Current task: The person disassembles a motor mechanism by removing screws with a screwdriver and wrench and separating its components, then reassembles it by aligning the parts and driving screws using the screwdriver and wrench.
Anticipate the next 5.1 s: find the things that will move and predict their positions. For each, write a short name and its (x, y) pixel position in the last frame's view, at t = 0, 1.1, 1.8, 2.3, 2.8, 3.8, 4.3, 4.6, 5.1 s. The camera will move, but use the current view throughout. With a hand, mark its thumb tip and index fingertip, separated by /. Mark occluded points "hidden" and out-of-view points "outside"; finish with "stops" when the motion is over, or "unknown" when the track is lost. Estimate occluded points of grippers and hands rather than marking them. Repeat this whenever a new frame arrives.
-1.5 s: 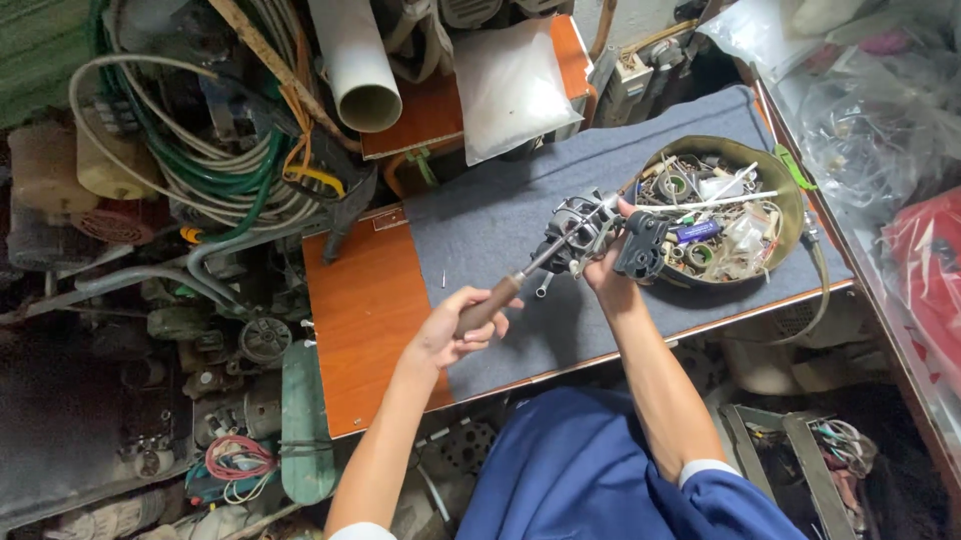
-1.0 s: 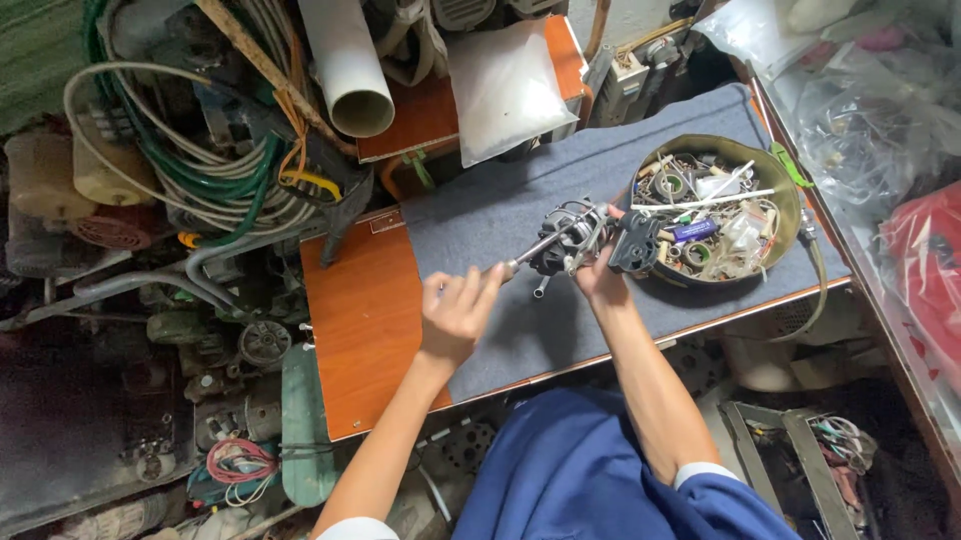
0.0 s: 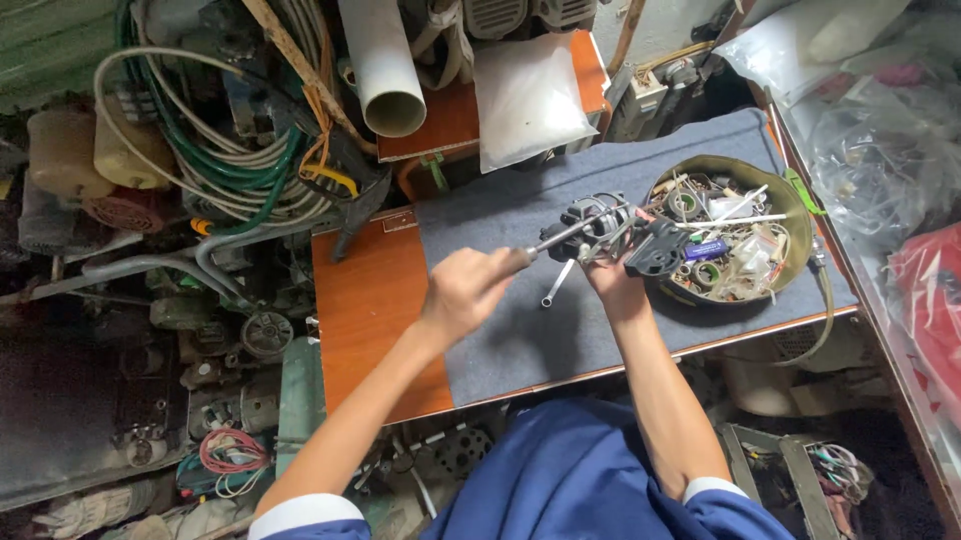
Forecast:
wooden-handled screwdriver: (532, 252) (531, 264) (512, 252) (534, 270) (523, 266) (529, 272) (528, 273) (532, 269) (524, 257)
left hand: (507, 280)/(508, 256) (505, 296)/(502, 269) (479, 254)/(482, 269) (505, 293)/(511, 272) (487, 267)/(490, 262) (505, 298)/(505, 273) (502, 287)/(511, 304) (490, 292)/(501, 266) (462, 257)/(493, 256)

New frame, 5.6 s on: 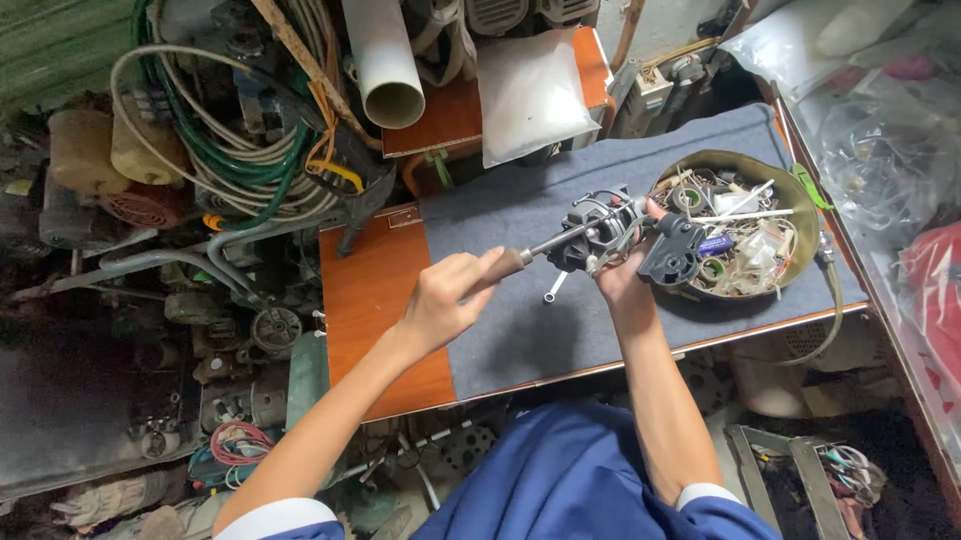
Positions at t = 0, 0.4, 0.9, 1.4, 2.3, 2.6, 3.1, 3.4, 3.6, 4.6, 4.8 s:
wooden-handled screwdriver: (527, 255) (508, 257) (517, 265) (532, 255) (540, 260) (541, 257) (516, 254) (525, 261) (533, 259) (534, 244) (548, 256)
left hand: (491, 282)/(502, 250) (483, 281)/(471, 254) (478, 268)/(500, 289) (498, 258)/(507, 237) (513, 280)/(510, 268) (504, 262)/(518, 250) (481, 244)/(486, 260) (501, 270)/(510, 285) (510, 275)/(505, 253) (495, 263)/(504, 258) (499, 281)/(515, 253)
right hand: (651, 205)/(616, 200) (643, 206)/(621, 201) (639, 211)/(622, 208) (650, 209)/(619, 208) (660, 219)/(629, 215) (661, 218)/(625, 212) (648, 222)/(628, 219) (653, 218)/(630, 213) (653, 221)/(627, 214) (672, 210)/(639, 208) (667, 216)/(632, 212)

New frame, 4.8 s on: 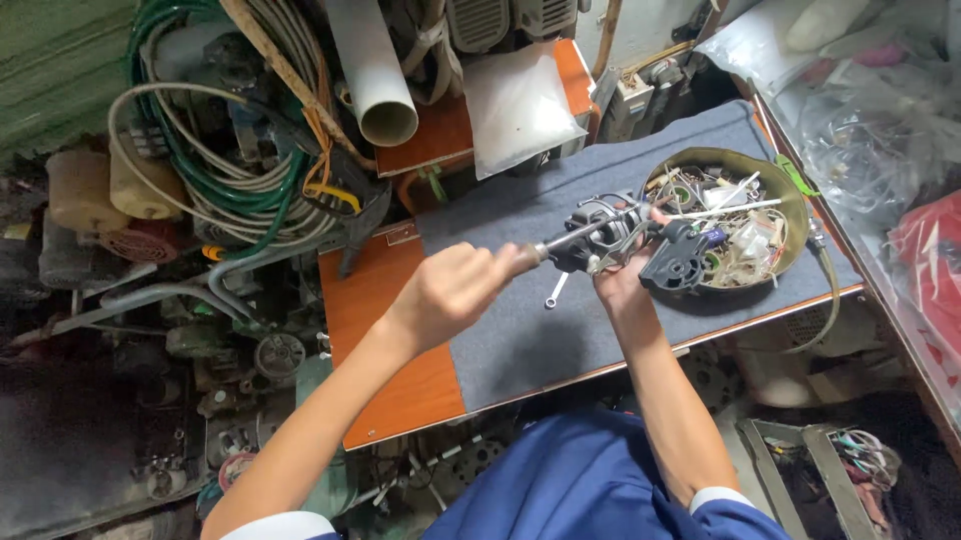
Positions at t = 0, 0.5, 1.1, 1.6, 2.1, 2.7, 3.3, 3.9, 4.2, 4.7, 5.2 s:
wooden-handled screwdriver: (542, 251) (524, 262) (551, 266) (542, 258) (559, 253) (550, 244) (557, 252) (543, 253) (544, 255) (533, 264) (543, 263)
fan motor assembly with black bracket: (608, 234) (609, 237) (619, 241) (622, 232) (622, 237) (624, 234) (631, 232) (628, 223) (612, 230) (612, 239) (613, 240)
left hand: (495, 278)/(510, 249) (494, 256)/(506, 286) (520, 278)/(512, 254) (508, 253)/(521, 279) (523, 262)/(538, 244) (505, 233)/(523, 256) (518, 259)/(526, 240) (505, 267)/(509, 269) (510, 279)/(512, 267) (513, 269)/(513, 300) (498, 284)/(507, 259)
right hand: (656, 209)/(622, 207) (657, 220)/(629, 212) (666, 207)/(640, 218) (670, 207)/(643, 198) (671, 216)/(646, 207) (673, 215)/(639, 206) (691, 207)/(643, 193) (686, 202)/(650, 194) (664, 201)/(620, 197) (661, 211)/(621, 206) (665, 218)/(624, 208)

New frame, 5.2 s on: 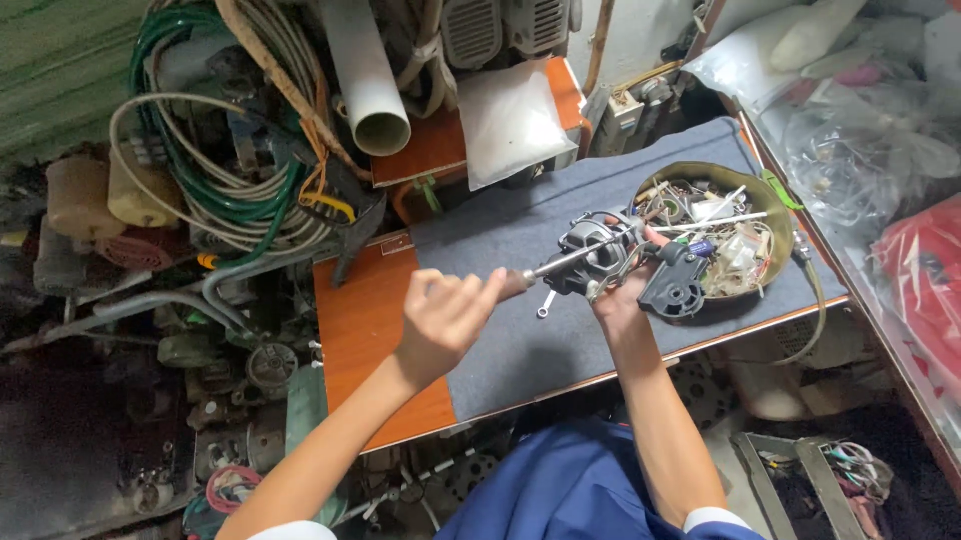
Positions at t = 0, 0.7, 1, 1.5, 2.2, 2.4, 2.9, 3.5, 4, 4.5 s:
wooden-handled screwdriver: (530, 276) (514, 282) (527, 278) (515, 281) (512, 262) (473, 255) (486, 287) (496, 283) stops
fan motor assembly with black bracket: (601, 253) (593, 253) (597, 250) (592, 250) (585, 253) (591, 259) (581, 286) (543, 285) (577, 274) (617, 262)
left hand: (488, 297)/(496, 272) (492, 282)/(496, 322) (504, 301)/(483, 295) (492, 278)/(498, 312) (488, 284)/(479, 256) (472, 278)/(456, 269) (494, 304)/(480, 298) (528, 289)/(523, 288) (552, 287)/(560, 287) (603, 277)/(585, 274)
right hand: (650, 232)/(610, 223) (637, 225)/(600, 221) (647, 222)/(607, 218) (639, 227)/(600, 222) (631, 229)/(605, 223) (641, 240)/(606, 232) (615, 254)/(590, 258) (596, 257)/(575, 282) (617, 245)/(582, 256) (642, 228)/(615, 238)

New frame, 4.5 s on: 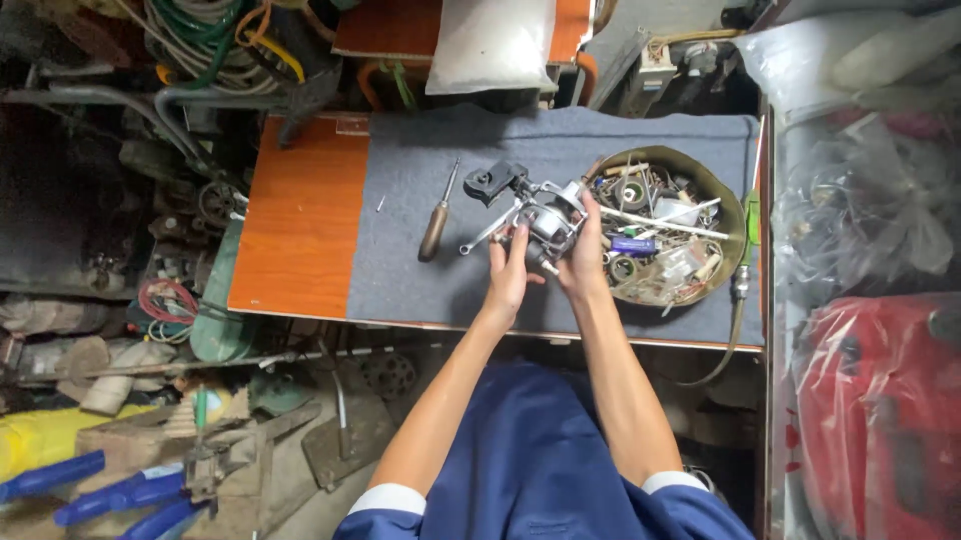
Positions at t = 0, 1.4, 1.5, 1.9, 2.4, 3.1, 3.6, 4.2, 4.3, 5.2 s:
wooden-handled screwdriver: (443, 207) (443, 207) (443, 207) (443, 207) (443, 207) (443, 207) (443, 207) (445, 206) (444, 203) (423, 235)
fan motor assembly with black bracket: (548, 219) (464, 214) (464, 214) (463, 216) (459, 213) (460, 215) (490, 215) (510, 232) (511, 231) (492, 226)
left hand: (521, 227)/(517, 219) (455, 221)/(450, 198) (454, 222)/(451, 199) (453, 221)/(452, 200) (451, 221)/(452, 200) (446, 220)/(447, 203) (420, 198)/(420, 193) (441, 233)/(429, 226) (434, 232)/(423, 225) (397, 251)/(384, 258)
right hand: (587, 192)/(557, 193) (513, 180)/(494, 193) (513, 180)/(496, 193) (511, 183)/(492, 198) (506, 181)/(486, 197) (506, 187)/(489, 202) (523, 187)/(506, 190) (545, 209)/(519, 206) (545, 211)/(518, 206) (533, 206)/(513, 206)

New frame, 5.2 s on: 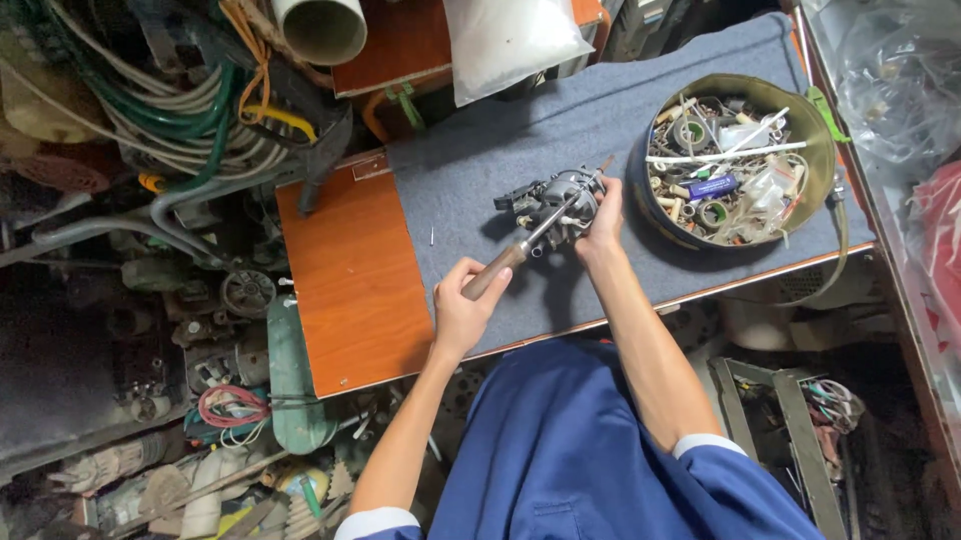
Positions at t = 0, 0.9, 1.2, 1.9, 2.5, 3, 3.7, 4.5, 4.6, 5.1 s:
wooden-handled screwdriver: (524, 246) (520, 244) (519, 241) (517, 238) (520, 234) (518, 231) (521, 230) (519, 229) (519, 230) (526, 225)
left hand: (506, 273)/(491, 285) (504, 267)/(484, 285) (495, 264)/(486, 284) (476, 266)/(483, 275) (466, 250)/(478, 257) (464, 249)/(475, 257) (464, 249)/(475, 255) (459, 250)/(472, 258) (459, 250)/(472, 258) (499, 259)/(487, 245)

